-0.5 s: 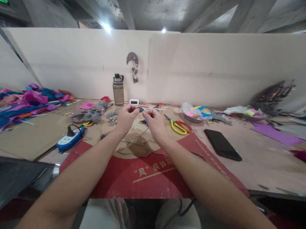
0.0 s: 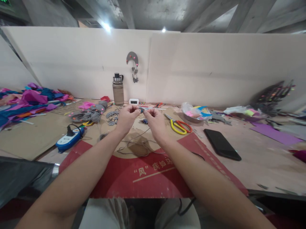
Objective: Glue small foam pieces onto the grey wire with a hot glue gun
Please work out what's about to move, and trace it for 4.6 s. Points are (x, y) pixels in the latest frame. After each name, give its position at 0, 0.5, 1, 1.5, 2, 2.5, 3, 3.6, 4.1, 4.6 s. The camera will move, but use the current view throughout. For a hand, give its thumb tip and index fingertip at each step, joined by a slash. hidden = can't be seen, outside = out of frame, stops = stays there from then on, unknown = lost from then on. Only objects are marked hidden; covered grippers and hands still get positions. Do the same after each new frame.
small blue-grey foam piece: (142, 110) (146, 112) (145, 116) (151, 111) (151, 112) (153, 113) (153, 113) (144, 117) (144, 119) (145, 119)
thin grey wire: (135, 148) (139, 146) (138, 149) (141, 147) (140, 147) (141, 147) (141, 146) (142, 148) stops
left hand: (140, 110)/(140, 111) (144, 113)/(146, 112) (145, 115)/(144, 117) (137, 109)/(140, 111) (139, 115)/(135, 123) (141, 121)/(141, 126) (143, 117)/(145, 121) (141, 112)/(144, 116) (144, 118)/(144, 119) (143, 120)/(145, 120)
right hand: (145, 111)/(146, 113) (150, 113)/(150, 115) (147, 116)/(148, 117) (155, 113)/(154, 115) (154, 113)/(153, 115) (156, 113)/(156, 116) (156, 112)/(156, 115) (147, 116)/(148, 118) (146, 118)/(147, 121) (147, 119)/(147, 120)

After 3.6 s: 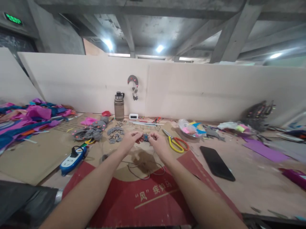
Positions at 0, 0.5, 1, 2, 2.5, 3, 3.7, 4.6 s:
blue hot glue gun: (151, 141) (151, 141) (151, 141) (151, 141) (153, 139) (152, 136) (151, 128) (149, 130)
small blue-grey foam piece: (146, 137) (146, 139) (147, 139) (118, 122) (130, 123) (133, 124) stops
thin grey wire: (144, 169) (145, 170) (145, 170) (133, 163) (139, 168) (141, 167) stops
left hand: (143, 133)/(145, 137) (146, 139)/(146, 140) (145, 141)/(147, 140) (118, 120)/(118, 121) (130, 123)/(128, 123) (133, 125)/(132, 126) stops
right hand: (148, 136)/(149, 139) (148, 139)/(149, 141) (148, 140)/(148, 141) (129, 184)/(123, 183) (155, 139)/(158, 139) unknown

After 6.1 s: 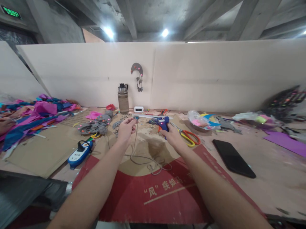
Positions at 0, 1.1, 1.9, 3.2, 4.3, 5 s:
blue hot glue gun: (162, 122) (170, 132) stops
small blue-grey foam piece: (137, 118) (149, 125) (150, 126) (150, 127) (150, 130) (153, 133)
left hand: (138, 119)/(135, 120) (148, 126)/(148, 124) (149, 126)/(149, 126) (150, 126)/(150, 127) (150, 128)/(149, 130) (153, 132)/(154, 132)
right hand: (161, 130)/(161, 128) (151, 128)/(152, 128) (152, 127)/(152, 129) (152, 127)/(153, 127) (154, 131)/(152, 129) (155, 131)/(156, 134)

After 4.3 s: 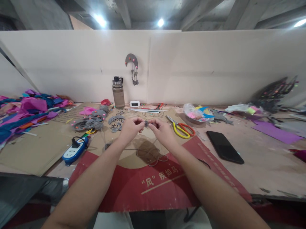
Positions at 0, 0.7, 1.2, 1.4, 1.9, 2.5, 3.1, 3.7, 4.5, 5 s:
blue hot glue gun: (166, 124) (166, 124) (166, 124) (166, 124) (161, 126) (161, 110) (155, 113) (154, 114) (155, 114) (159, 120)
small blue-grey foam piece: (146, 123) (149, 126) (143, 122) (137, 117) (128, 109) (133, 111) (132, 111) (133, 112) (132, 111) (136, 111)
left hand: (145, 122)/(145, 124) (149, 126)/(150, 126) (143, 121)/(143, 122) (137, 116)/(136, 116) (126, 109)/(126, 109) (132, 112)/(131, 113) (132, 112)/(130, 113) (133, 112)/(132, 113) (132, 112)/(131, 113) (135, 112)/(134, 111)
right hand: (149, 124)/(147, 123) (151, 124)/(152, 127) (150, 126)/(148, 126) (146, 129)/(143, 132) (161, 123)/(164, 126) (160, 122)/(159, 115) (153, 124)/(152, 118) (153, 124)/(152, 120) (153, 124)/(153, 119) (159, 126)/(160, 125)

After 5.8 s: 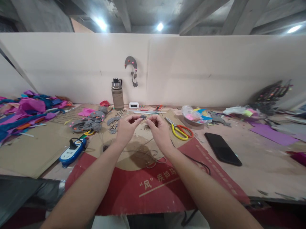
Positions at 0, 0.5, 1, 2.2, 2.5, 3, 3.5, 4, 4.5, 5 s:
small blue-grey foam piece: (144, 117) (145, 117) (144, 119) (143, 120) (144, 120) (145, 121) (146, 126) (148, 128) stops
left hand: (142, 118)/(142, 117) (143, 119)/(143, 118) (143, 121)/(144, 120) (142, 120)/(141, 120) (143, 121)/(141, 121) (143, 121)/(144, 121) (147, 125)/(145, 127) (147, 126)/(148, 130) (138, 124)/(141, 124) (137, 123)/(135, 128)
right hand: (149, 119)/(149, 121) (150, 118)/(148, 123) (149, 118)/(147, 124) (145, 121)/(145, 124) (146, 121)/(146, 124) (148, 120)/(147, 122) (148, 126)/(149, 127) (149, 128)/(150, 130) stops

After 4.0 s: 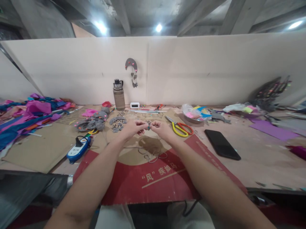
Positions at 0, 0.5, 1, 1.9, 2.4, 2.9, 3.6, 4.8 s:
blue hot glue gun: hidden hidden hidden hidden (165, 128) (165, 128) (165, 128) (155, 114)
small blue-grey foam piece: (149, 126) (150, 126) (150, 126) (147, 128) (140, 119) (144, 120) (138, 114) (134, 113)
left hand: (148, 124)/(149, 128) (139, 122)/(142, 122) (139, 121)/(136, 127) (148, 128)/(147, 128) (140, 118)/(140, 120) (145, 120)/(143, 120) (139, 114)/(137, 114) (134, 114)/(133, 115)
right hand: (150, 126)/(151, 128) (152, 125)/(153, 127) (151, 126)/(153, 128) (149, 127)/(149, 128) (146, 128)/(144, 130) (150, 122)/(147, 124) (153, 122)/(152, 128) (154, 122)/(153, 112)

